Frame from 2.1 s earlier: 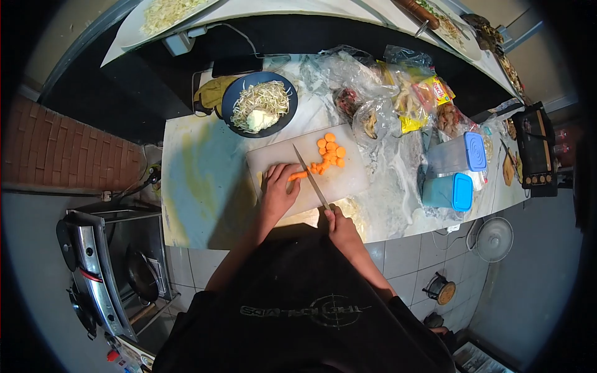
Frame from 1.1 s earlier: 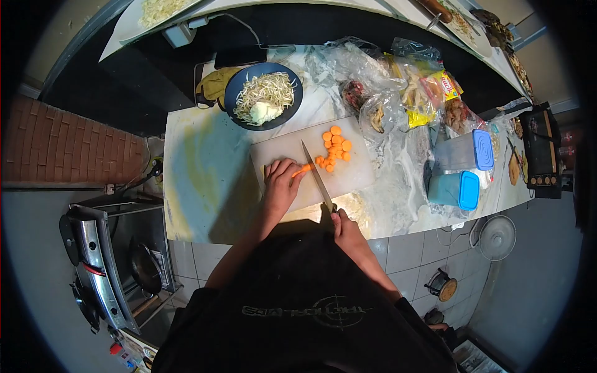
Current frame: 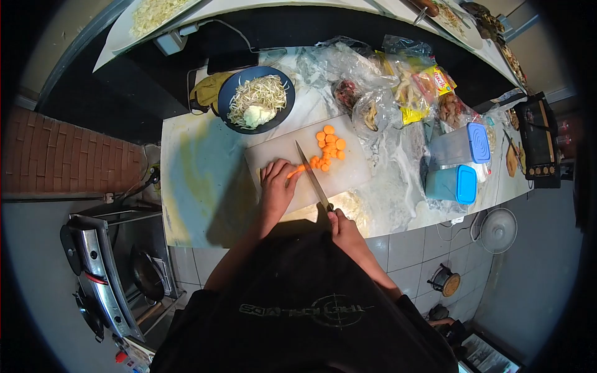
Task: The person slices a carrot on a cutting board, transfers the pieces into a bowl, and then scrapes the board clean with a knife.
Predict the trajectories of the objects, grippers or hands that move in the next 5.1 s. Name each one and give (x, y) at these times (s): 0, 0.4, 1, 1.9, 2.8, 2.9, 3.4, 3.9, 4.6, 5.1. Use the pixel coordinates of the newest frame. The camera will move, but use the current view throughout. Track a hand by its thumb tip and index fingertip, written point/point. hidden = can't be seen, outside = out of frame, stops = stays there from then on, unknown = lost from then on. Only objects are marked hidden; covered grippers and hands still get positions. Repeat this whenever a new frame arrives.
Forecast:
right hand: (330, 211)/(332, 215) (325, 207)/(331, 210) (331, 211)/(335, 217) (325, 208)/(332, 209) (323, 208)/(326, 213) (321, 208)/(326, 211) (333, 205)/(340, 208) (326, 208)/(331, 215) (321, 206)/(327, 204) (327, 207)/(334, 211)

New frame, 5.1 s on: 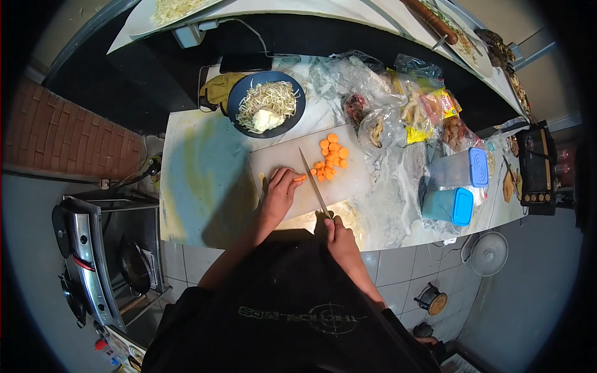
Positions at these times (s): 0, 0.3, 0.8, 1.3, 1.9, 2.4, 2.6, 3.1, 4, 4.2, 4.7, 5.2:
right hand: (326, 218)/(332, 222) (325, 220)/(331, 225) (323, 217)/(326, 222) (329, 220)/(336, 223) (325, 220)/(327, 226) (319, 215)/(327, 218) (325, 216)/(333, 218) (324, 216)/(326, 223) (320, 214)/(325, 212) (325, 217)/(330, 217) (325, 217)/(328, 224) (324, 217)/(330, 222)

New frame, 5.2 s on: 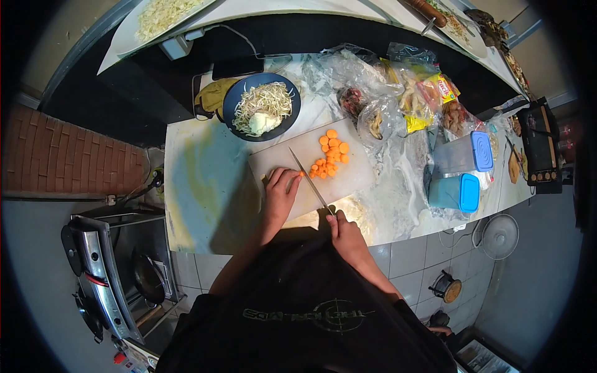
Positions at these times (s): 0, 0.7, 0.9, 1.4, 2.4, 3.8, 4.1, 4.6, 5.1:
kitchen knife with black handle: (316, 191) (316, 191) (314, 191) (317, 192) (320, 197) (327, 192) (319, 195) (365, 185) (359, 189)
left hand: (299, 176)/(297, 173) (299, 176)/(297, 174) (299, 176)/(297, 175) (298, 176)/(296, 170) (280, 173)/(280, 167) (264, 171)/(265, 155) (263, 169)/(264, 154) (261, 163)/(260, 151) (316, 188)/(300, 155)
right hand: (329, 215)/(336, 219) (328, 213)/(333, 215) (326, 213)/(332, 216) (330, 216)/(339, 212) (334, 220)/(337, 223) (338, 212)/(343, 213) (335, 215)/(338, 214) (370, 207)/(368, 216) (367, 207)/(362, 218)

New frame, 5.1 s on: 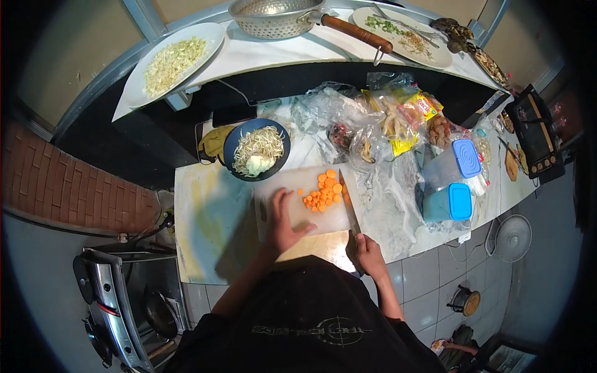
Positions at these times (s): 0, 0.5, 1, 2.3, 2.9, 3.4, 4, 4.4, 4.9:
kitchen knife with black handle: (352, 215) (348, 212) (346, 210) (329, 217) (338, 210) (359, 216) (375, 208) stops
left hand: (309, 218)/(291, 190) (334, 214)/(321, 176) (329, 183)/(319, 157) (298, 182)/(306, 171) (317, 176)/(308, 159) (329, 216)/(314, 177) unknown
right hand: (360, 231)/(358, 242) (357, 224)/(356, 231) (354, 222)/(352, 229) (336, 226)/(332, 243) (345, 228)/(350, 235) (366, 239)/(374, 238) (379, 223)/(387, 223) (348, 212)/(355, 195) (311, 216)/(311, 188)

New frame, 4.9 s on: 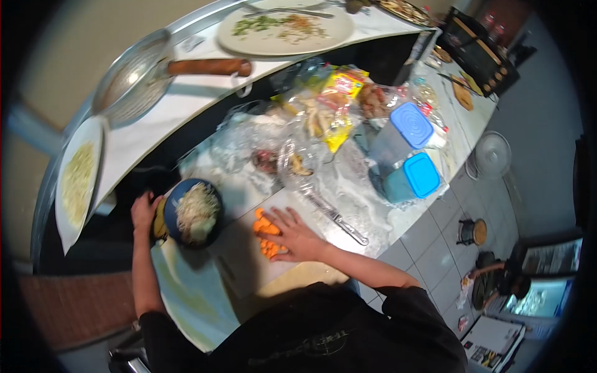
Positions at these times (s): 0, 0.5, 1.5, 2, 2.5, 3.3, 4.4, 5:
pile of carrot slices: (268, 233) (269, 231) (266, 230) (265, 234) (267, 239) (269, 242) (272, 238) (291, 217)
left hand: (161, 195)/(150, 195) (161, 193)/(149, 193) (237, 263)/(229, 258) (252, 256)/(241, 248) (267, 253)/(250, 234) (257, 256)/(247, 244) (264, 257)/(248, 241) (285, 251)/(274, 232)
right hand: (272, 257)/(259, 232) (272, 253)/(272, 237) (261, 249)/(257, 233) (261, 247)/(257, 237) (266, 253)/(255, 234) (269, 257)/(262, 243) (264, 242)/(263, 236) (282, 220)/(282, 220)

